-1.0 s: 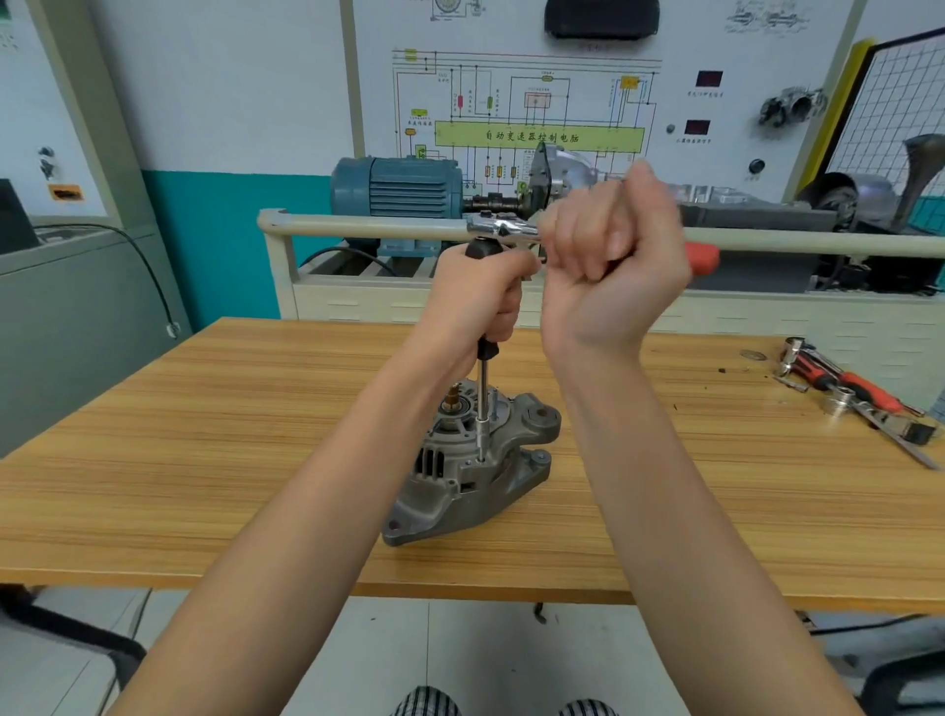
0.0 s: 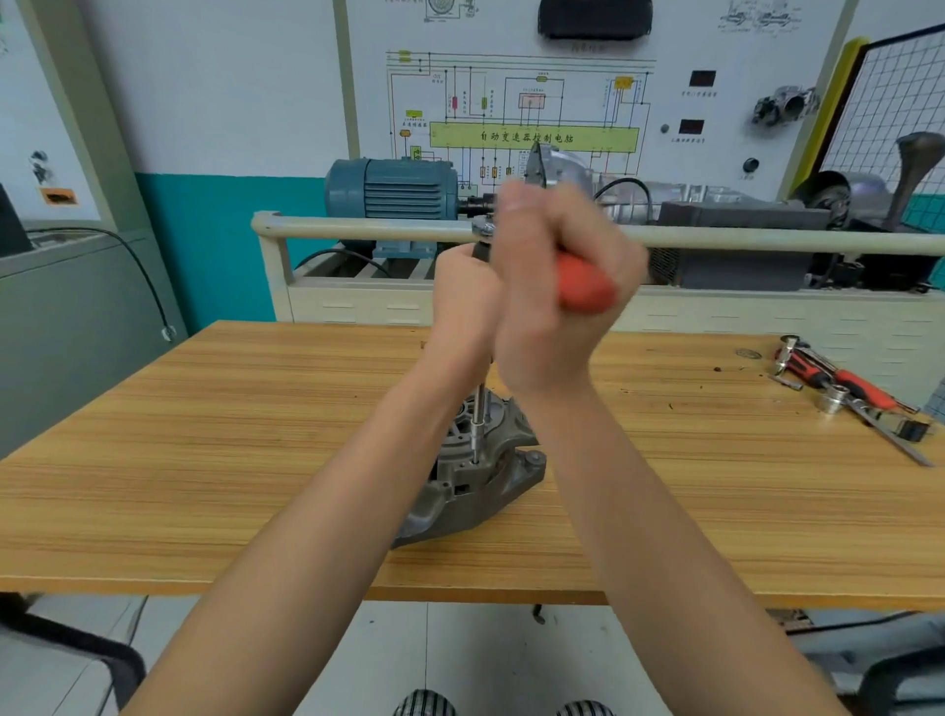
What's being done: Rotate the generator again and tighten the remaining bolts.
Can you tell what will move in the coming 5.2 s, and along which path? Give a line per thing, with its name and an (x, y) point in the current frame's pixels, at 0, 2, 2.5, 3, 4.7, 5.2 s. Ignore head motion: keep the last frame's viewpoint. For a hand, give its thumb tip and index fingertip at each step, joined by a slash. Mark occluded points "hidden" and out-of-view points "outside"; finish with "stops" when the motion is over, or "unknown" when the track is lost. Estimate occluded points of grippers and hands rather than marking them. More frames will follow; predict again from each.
red-handled ratchet wrench: (546, 263) hidden (579, 233) (561, 256) (513, 273) (580, 230)

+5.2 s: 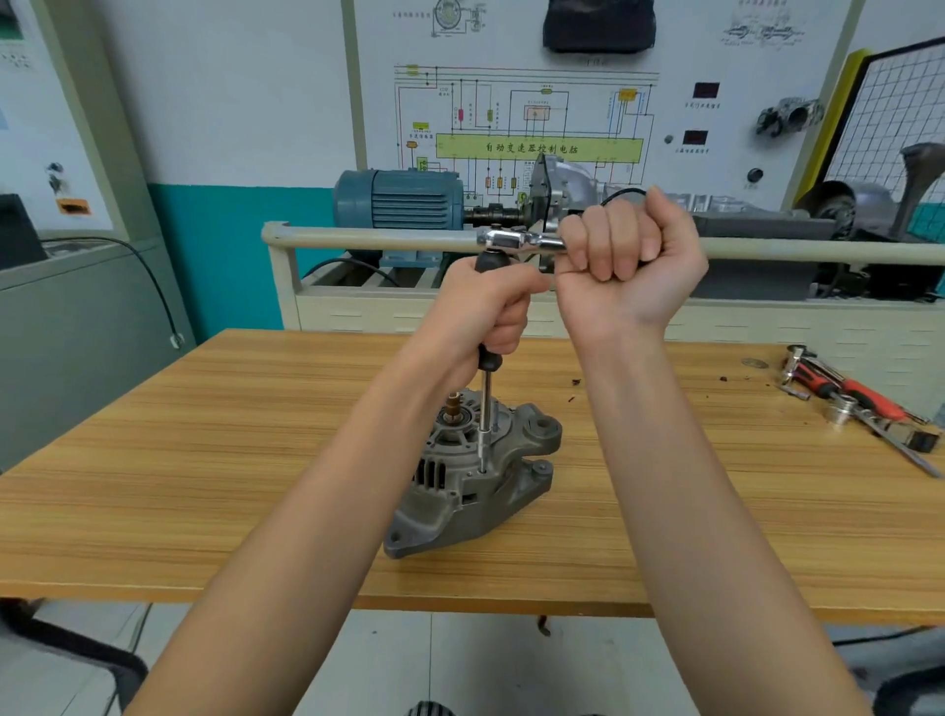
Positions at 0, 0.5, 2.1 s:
red-handled ratchet wrench: (588, 244) (580, 271) (545, 270)
black-handled socket driver: (489, 359) (492, 360) (488, 398)
left hand: (543, 293)/(502, 300) (531, 286)/(530, 291) (489, 243)/(487, 229)
right hand: (633, 193)/(649, 259) (554, 196)/(569, 276) (506, 192)/(498, 253)

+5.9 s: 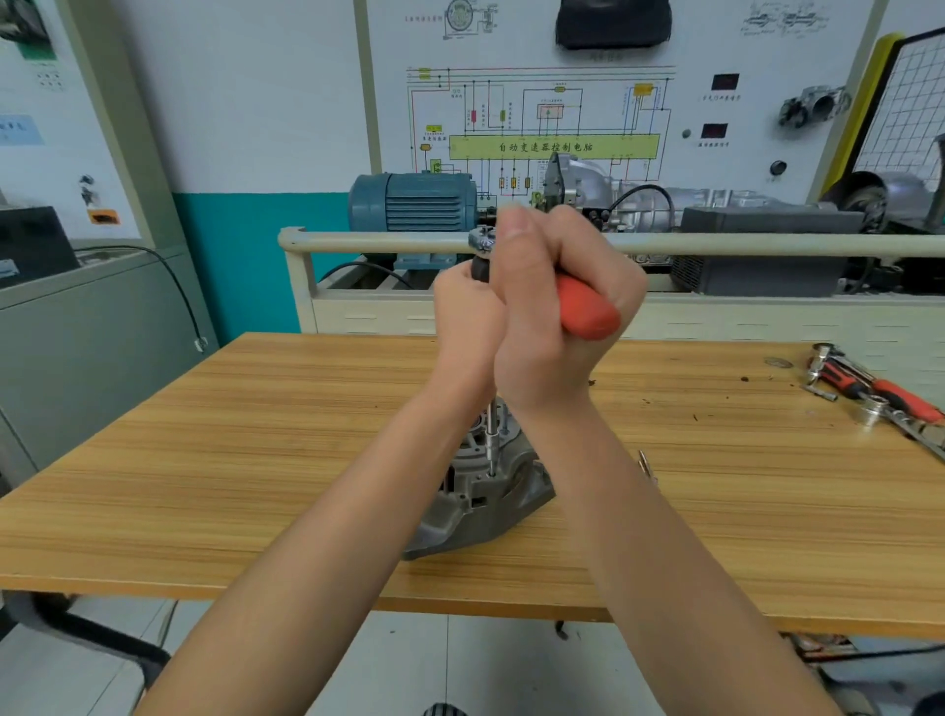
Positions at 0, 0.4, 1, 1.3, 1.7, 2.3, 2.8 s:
red-handled ratchet wrench: hidden (594, 244) (559, 275) (587, 244) (554, 277) (591, 245) (568, 263)

